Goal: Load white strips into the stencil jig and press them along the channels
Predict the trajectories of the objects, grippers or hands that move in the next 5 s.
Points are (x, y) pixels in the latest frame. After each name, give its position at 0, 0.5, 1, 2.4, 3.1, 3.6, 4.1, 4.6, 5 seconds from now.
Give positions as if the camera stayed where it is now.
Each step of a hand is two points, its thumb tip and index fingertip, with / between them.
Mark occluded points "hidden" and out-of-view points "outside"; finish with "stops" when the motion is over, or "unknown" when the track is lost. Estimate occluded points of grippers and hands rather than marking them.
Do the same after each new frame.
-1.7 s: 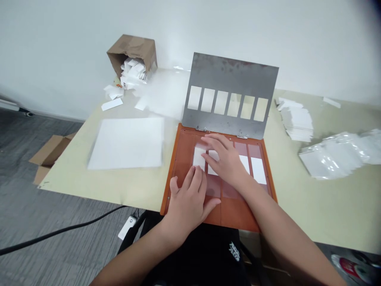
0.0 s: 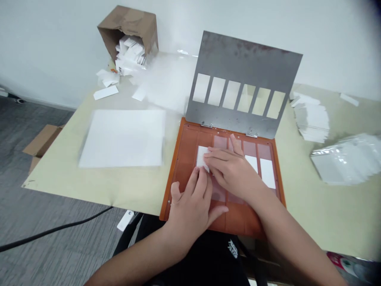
white strip in clear film: (202, 157) (201, 157) (198, 156) (330, 167) stops
white strip in clear film: (218, 170) (218, 170) (218, 170) (224, 165) (221, 163) stops
left hand: (227, 203)/(209, 175) (224, 203)/(208, 174) (221, 200)/(207, 172) (224, 211)/(225, 200) (225, 206)/(218, 185) (231, 199)/(219, 172) (233, 204)/(220, 173) (247, 210)/(225, 172) (252, 211)/(227, 174)
right hand: (212, 162)/(204, 168) (222, 161)/(201, 162) (212, 153)/(209, 151) (234, 160)/(229, 159) (224, 160)/(222, 162) (223, 173)/(222, 164) (227, 162)/(223, 163) (224, 158)/(222, 163) (224, 157)/(224, 163)

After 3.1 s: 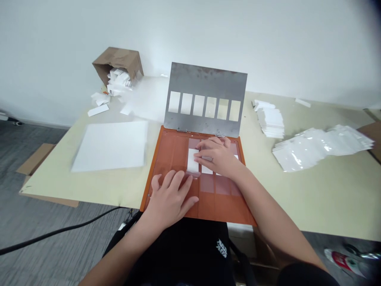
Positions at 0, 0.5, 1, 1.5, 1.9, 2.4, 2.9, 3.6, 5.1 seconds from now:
left hand: (195, 195)/(191, 179) (201, 189)/(192, 168) (203, 193)/(193, 169) (212, 196)/(197, 167) (216, 197)/(199, 169) (216, 195)/(198, 170) stops
right hand: (196, 158)/(196, 160) (194, 168)/(196, 162) (197, 159)/(197, 161) (195, 156)/(196, 161) (195, 155)/(197, 161) (198, 149)/(196, 147) (197, 150)/(195, 154) (195, 155)/(193, 160) (202, 160)/(193, 165)

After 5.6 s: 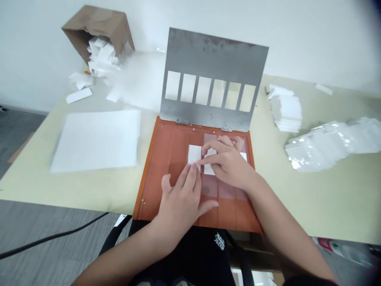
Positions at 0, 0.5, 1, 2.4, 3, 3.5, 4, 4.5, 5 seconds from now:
white strip in clear film: (194, 157) (194, 157) (246, 138) (301, 159) stops
left hand: (215, 198)/(199, 170) (215, 203)/(199, 169) (215, 210)/(203, 178) (217, 213)/(218, 200) (217, 213)/(217, 200) (219, 215)/(218, 195) (218, 199)/(215, 175) (221, 197)/(215, 173) (231, 202)/(215, 172)
right hand: (213, 155)/(197, 164) (202, 150)/(199, 148) (265, 133)/(258, 126) (209, 164)/(209, 149) (209, 164)/(209, 150) (209, 163)/(210, 151) (217, 156)/(211, 156) (211, 162)/(212, 155) (212, 156)/(212, 154)

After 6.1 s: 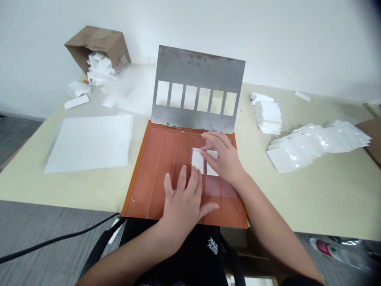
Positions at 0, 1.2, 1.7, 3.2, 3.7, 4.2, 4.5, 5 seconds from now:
white strip in clear film: (198, 160) (197, 160) (197, 160) (197, 159) (198, 162) (199, 161) (202, 159) (287, 154)
left hand: (218, 201)/(202, 173) (219, 200)/(202, 173) (222, 201)/(202, 171) (219, 202)/(202, 170) (216, 202)/(200, 171) (211, 200)/(198, 173) (212, 201)/(198, 174) (222, 208)/(212, 181)
right hand: (204, 150)/(199, 141) (202, 159)/(197, 164) (203, 159)/(197, 164) (204, 164)/(192, 161) (213, 153)/(203, 150) (199, 156)/(202, 151) (204, 157)/(204, 145) (286, 154)/(283, 141)

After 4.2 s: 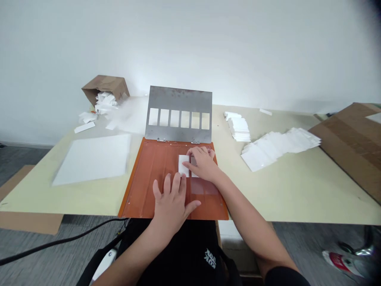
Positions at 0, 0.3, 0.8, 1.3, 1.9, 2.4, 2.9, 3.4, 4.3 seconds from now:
white strip in clear film: (183, 165) (184, 161) (253, 155) (252, 160) stops
left hand: (196, 198)/(185, 176) (197, 198)/(185, 176) (204, 201)/(196, 181) (203, 203)/(201, 187) (204, 202)/(200, 188) (204, 202)/(201, 188) (204, 202)/(201, 190) (204, 202)/(201, 190) (204, 202)/(202, 193)
right hand: (185, 162)/(188, 158) (187, 161)/(187, 152) (252, 155)/(250, 146) (196, 173)/(194, 161) (197, 175)/(197, 165) stops

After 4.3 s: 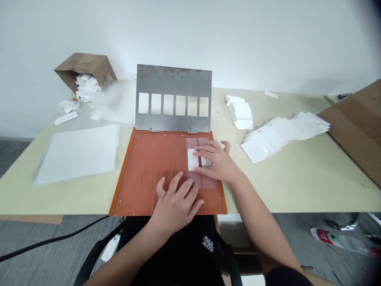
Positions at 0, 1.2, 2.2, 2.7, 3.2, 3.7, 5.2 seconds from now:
left hand: (200, 198)/(198, 188) (205, 189)/(197, 167) (207, 190)/(197, 166) (213, 193)/(197, 166) (215, 193)/(198, 166) (215, 194)/(198, 166) (221, 197)/(198, 166)
right hand: (193, 167)/(194, 157) (198, 165)/(193, 157) (196, 157)/(195, 156) (196, 155)/(196, 156) (196, 155)/(197, 156) (196, 155)/(196, 156) (197, 146)/(193, 138)

